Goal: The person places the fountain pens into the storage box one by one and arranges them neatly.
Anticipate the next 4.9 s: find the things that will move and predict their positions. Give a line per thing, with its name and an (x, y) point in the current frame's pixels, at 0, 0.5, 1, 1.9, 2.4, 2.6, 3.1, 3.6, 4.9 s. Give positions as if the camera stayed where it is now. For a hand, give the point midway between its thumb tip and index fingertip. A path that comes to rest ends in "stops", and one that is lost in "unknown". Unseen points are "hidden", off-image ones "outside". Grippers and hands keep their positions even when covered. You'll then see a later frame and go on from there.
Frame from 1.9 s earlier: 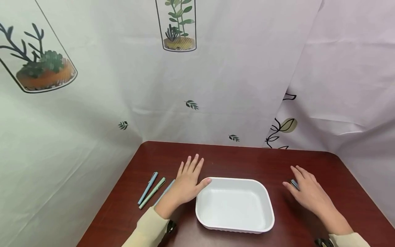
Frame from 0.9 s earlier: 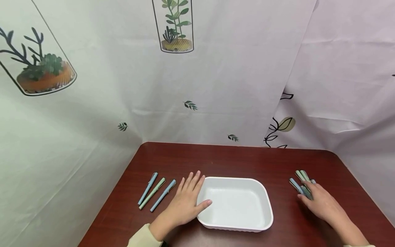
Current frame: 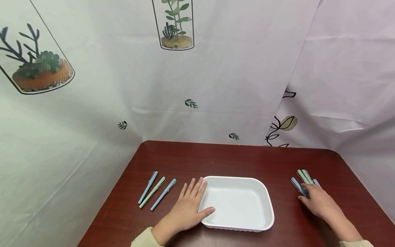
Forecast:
light blue fountain pen: (304, 195) (300, 197) (295, 193) (282, 191) (272, 193) (269, 195) (261, 196) (253, 196) (228, 203)
right hand: (301, 193) (297, 194) (294, 190) (280, 189) (269, 191) (266, 192) (259, 194) (250, 194) (224, 201)

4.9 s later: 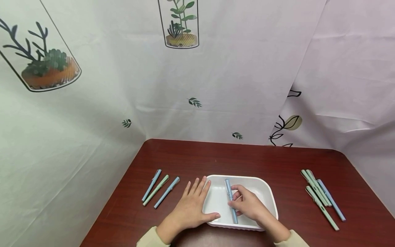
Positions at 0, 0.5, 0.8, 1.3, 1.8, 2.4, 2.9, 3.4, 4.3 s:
light blue fountain pen: (231, 202) (224, 201) (220, 202) (215, 201) stops
right hand: (227, 199) (220, 200) (215, 201) (212, 204) (214, 203) (235, 196) (261, 193) (284, 193) (314, 196)

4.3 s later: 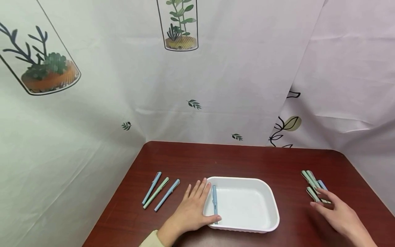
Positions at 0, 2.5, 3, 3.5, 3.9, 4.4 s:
light green fountain pen: (323, 208) (319, 205) (310, 202) (298, 201) (291, 200) (278, 201)
right hand: (315, 196) (320, 206) (308, 200) (297, 198) (289, 197) (276, 197)

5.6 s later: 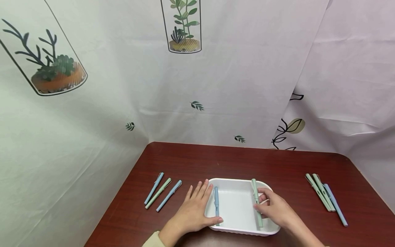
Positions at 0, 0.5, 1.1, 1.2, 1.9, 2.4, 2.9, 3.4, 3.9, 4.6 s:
light green fountain pen: (257, 203) (246, 205) (236, 205) (235, 205) (228, 206) (225, 206) stops
right hand: (254, 202) (243, 204) (233, 206) (231, 206) (224, 208) (221, 209) (221, 207) (230, 205) (251, 198) (283, 190)

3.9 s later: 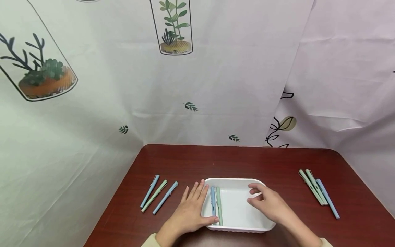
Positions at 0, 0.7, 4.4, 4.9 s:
right hand: (246, 196) (277, 186) unknown

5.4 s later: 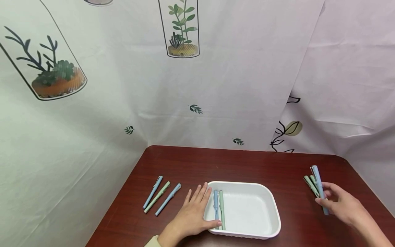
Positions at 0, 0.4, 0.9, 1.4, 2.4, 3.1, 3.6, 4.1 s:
light blue fountain pen: (320, 190) (309, 191) (291, 195) (277, 197) (260, 202) (251, 203) (245, 205) (239, 207)
right hand: (319, 193) (308, 194) (290, 198) (275, 201) (257, 205) (247, 206) (242, 209) (236, 212)

